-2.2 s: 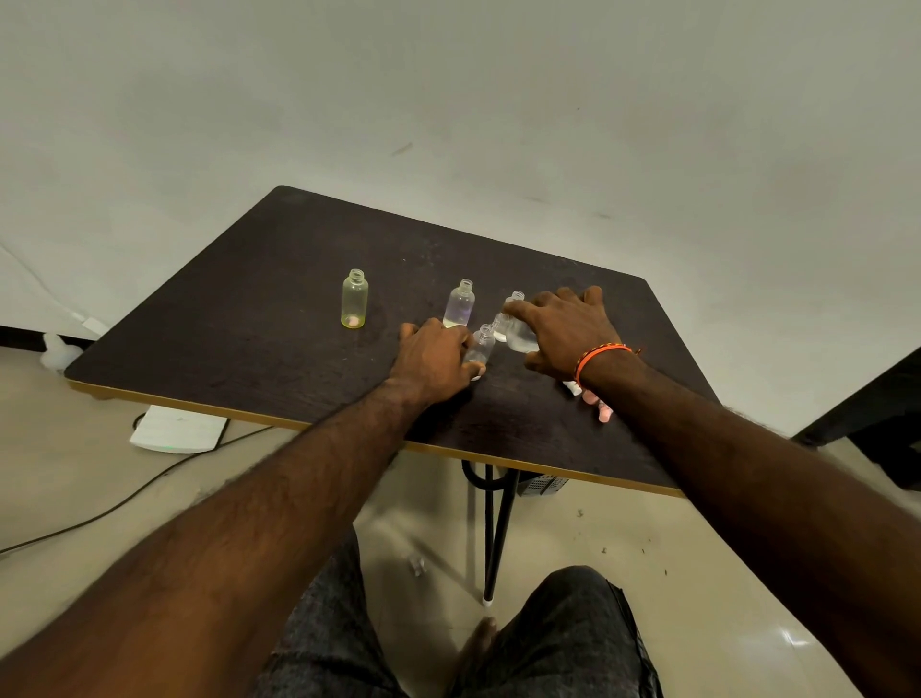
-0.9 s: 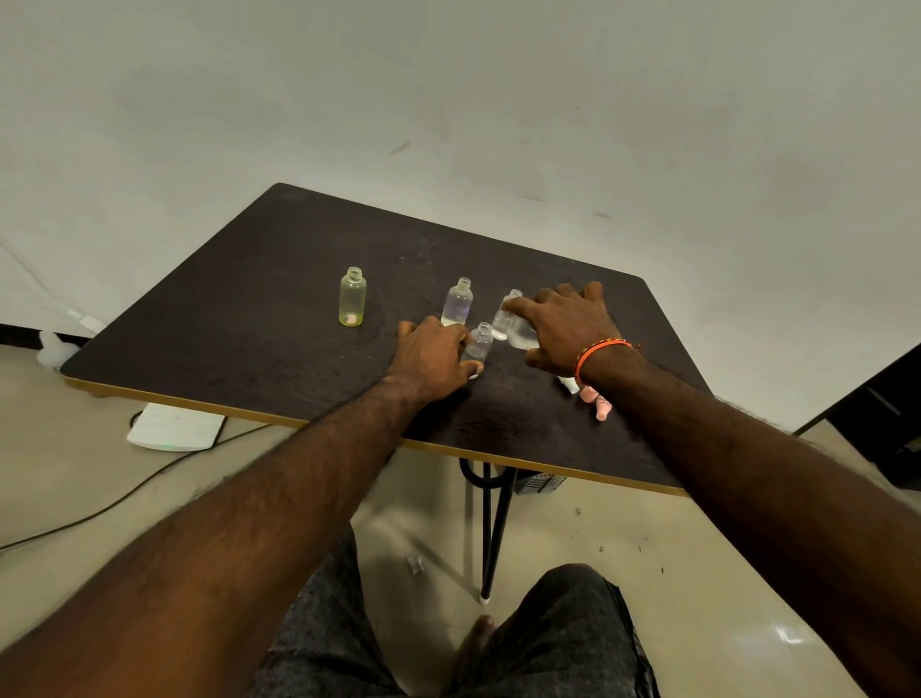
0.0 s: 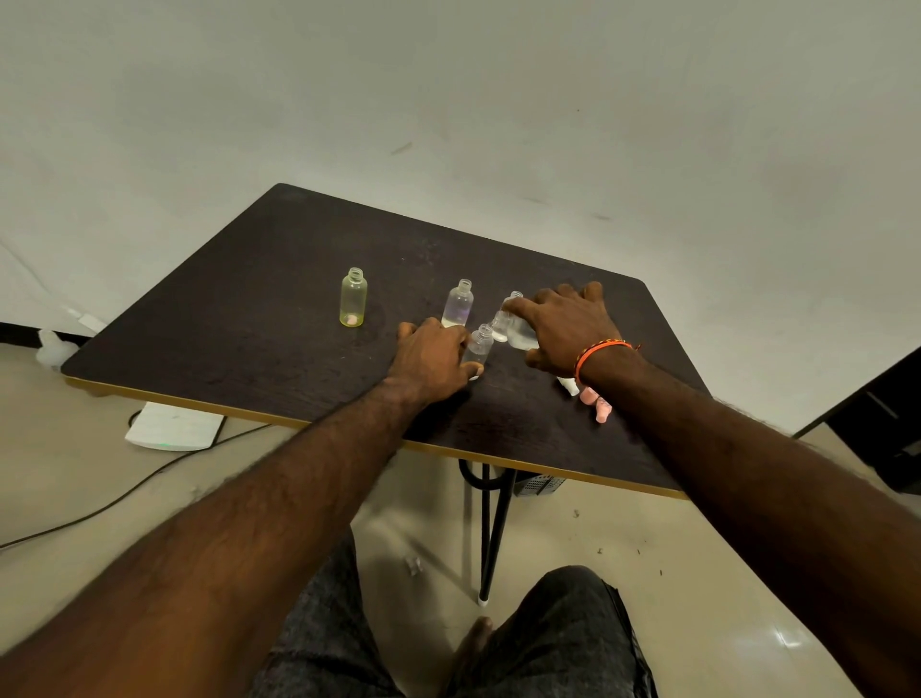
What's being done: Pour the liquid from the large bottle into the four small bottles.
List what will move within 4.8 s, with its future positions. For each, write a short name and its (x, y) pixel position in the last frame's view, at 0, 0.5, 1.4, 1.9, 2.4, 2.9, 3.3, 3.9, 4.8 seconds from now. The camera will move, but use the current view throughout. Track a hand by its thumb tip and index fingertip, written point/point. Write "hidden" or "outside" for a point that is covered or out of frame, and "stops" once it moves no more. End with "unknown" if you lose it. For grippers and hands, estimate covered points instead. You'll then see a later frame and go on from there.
large clear bottle: (538, 328) (540, 328) (538, 329) (537, 330) (536, 332) (540, 340) (522, 352) stops
small clear bottle: (479, 350) (478, 349) (478, 350) (478, 349) (478, 349) (477, 350) (463, 349) (444, 339) (436, 301)
left hand: (481, 365)/(464, 346) (481, 366)/(463, 350) (480, 365)/(463, 351) (480, 366)/(462, 350) (480, 365)/(463, 348) (481, 365)/(463, 345) (468, 362)/(454, 332) (448, 350)/(432, 327) (444, 316)/(430, 301)
right hand: (524, 353)/(509, 298) (526, 351)/(512, 296) (524, 354)/(510, 300) (523, 355)/(509, 301) (521, 355)/(509, 300) (517, 340)/(536, 292) (504, 346)/(543, 306) (493, 352)/(517, 288) (438, 378)/(464, 317)

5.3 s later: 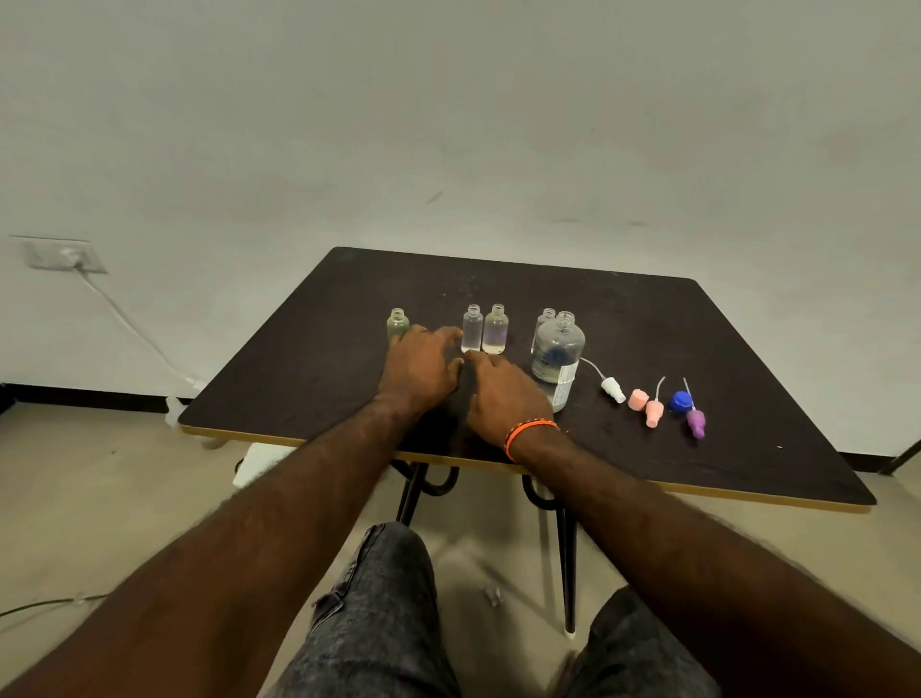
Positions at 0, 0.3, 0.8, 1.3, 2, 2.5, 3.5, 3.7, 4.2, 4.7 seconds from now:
large clear bottle: (555, 363) (555, 363) (555, 363) (555, 363) (555, 363) (553, 361) (567, 360) (567, 357) (565, 355) (570, 350)
small yellowish bottle: (397, 328) (399, 333) (401, 335) (451, 367) (510, 380) stops
left hand: (458, 360)/(453, 337) (416, 348)/(397, 333) (415, 342)/(395, 313) (466, 368)/(450, 345) (524, 387)/(509, 364) stops
right hand: (476, 403)/(469, 359) (459, 399)/(451, 351) (425, 383)/(432, 341) (477, 403)/(471, 363) (544, 378)/(590, 329) (533, 372)/(554, 323) (555, 382)/(542, 331) (556, 381)/(541, 329) (557, 380)/(538, 328) (561, 374)/(541, 324)

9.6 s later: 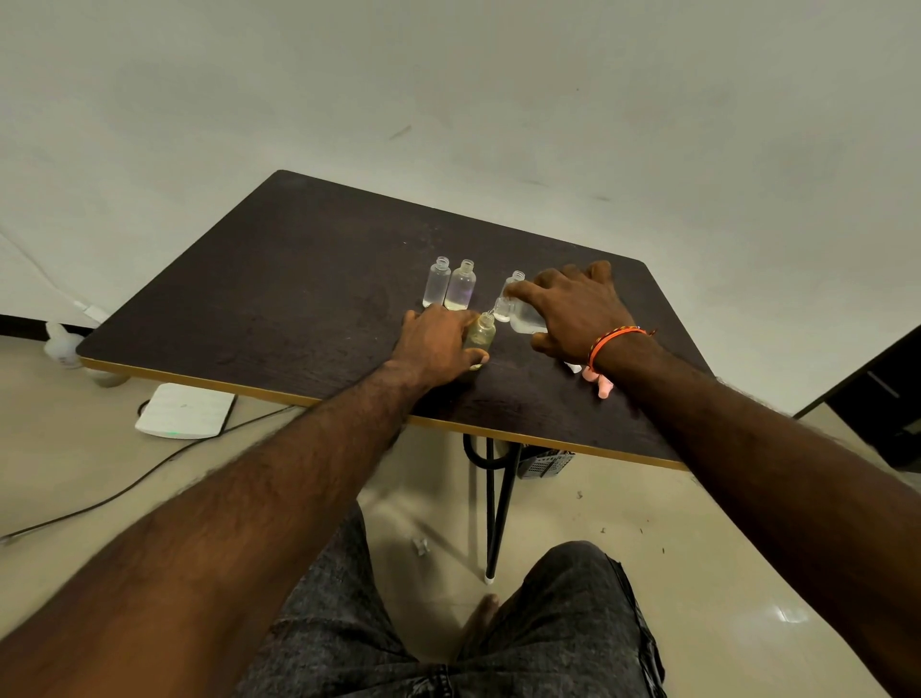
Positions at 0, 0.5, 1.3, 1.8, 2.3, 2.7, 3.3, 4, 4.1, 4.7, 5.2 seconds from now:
large clear bottle: (543, 312) (542, 316) (541, 314) (539, 314) (531, 320) (537, 333) (536, 335) (535, 335) (536, 335) (538, 336) (544, 338)
left hand: (486, 354)/(475, 324) (485, 355)/(476, 323) (485, 355)/(476, 321) (485, 356)/(475, 322) (485, 355)/(477, 323) (485, 353)/(475, 317) (486, 350)/(470, 322) (500, 339)/(489, 266) (518, 339)/(510, 270) (528, 339)/(533, 282) (534, 341)/(541, 282)
right hand: (530, 335)/(513, 280) (529, 338)/(512, 284) (527, 337)/(511, 282) (526, 339)/(511, 282) (519, 340)/(516, 285) (517, 332)/(551, 285) (509, 347)/(564, 300) (529, 348)/(584, 288) (533, 345)/(582, 288) (529, 346)/(564, 299) (533, 347)/(569, 304)

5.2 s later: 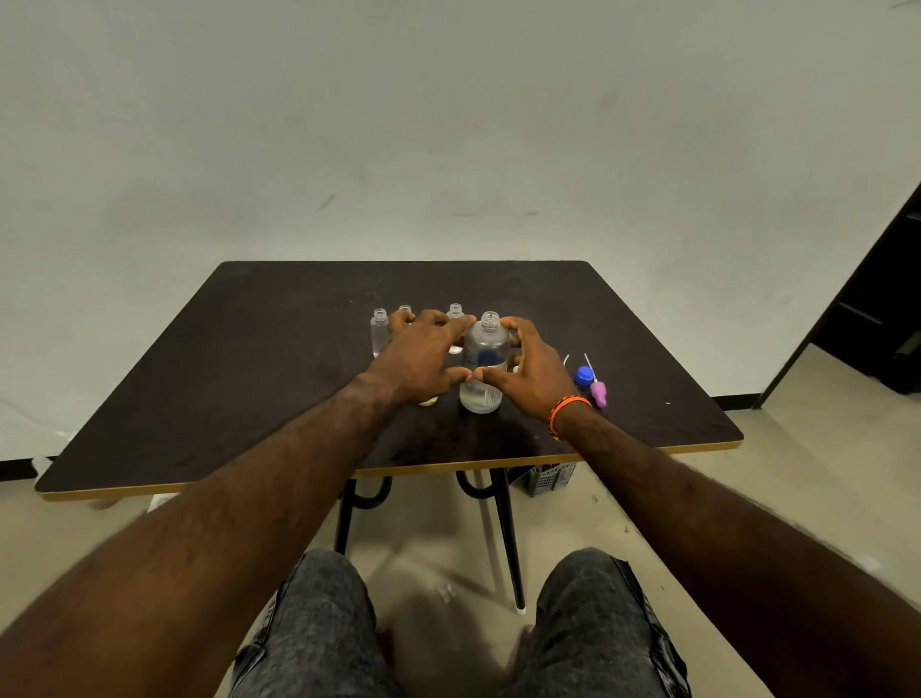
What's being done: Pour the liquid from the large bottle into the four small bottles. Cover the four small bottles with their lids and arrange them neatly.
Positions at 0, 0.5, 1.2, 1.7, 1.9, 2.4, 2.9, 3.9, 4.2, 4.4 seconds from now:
large clear bottle: (485, 363) (487, 367) (373, 391) (273, 358) stops
small yellowish bottle: (429, 399) (429, 399) (429, 399) (429, 399) (429, 399) (428, 387) (426, 376) stops
white spray cap: hidden hidden (522, 374) (522, 374) (522, 374) (522, 374) (519, 370) (465, 323) (451, 308) (443, 327)
left hand: (475, 368)/(470, 312) (476, 375)/(472, 317) (363, 411)/(349, 328) (270, 374)/(246, 312) (268, 373)/(243, 312) (335, 353)/(316, 293) (439, 381)/(418, 350) (442, 381)/(425, 370) (442, 383)/(425, 375) (441, 385)/(422, 378)
right hand: (475, 375)/(501, 325) (475, 377)/(503, 329) (351, 399)/(380, 345) (259, 369)/(286, 315) (260, 370)/(287, 311) (381, 372)/(367, 338) (518, 370)/(526, 357) (465, 332)/(451, 318) (450, 321)/(436, 308) (445, 333)/(430, 324)

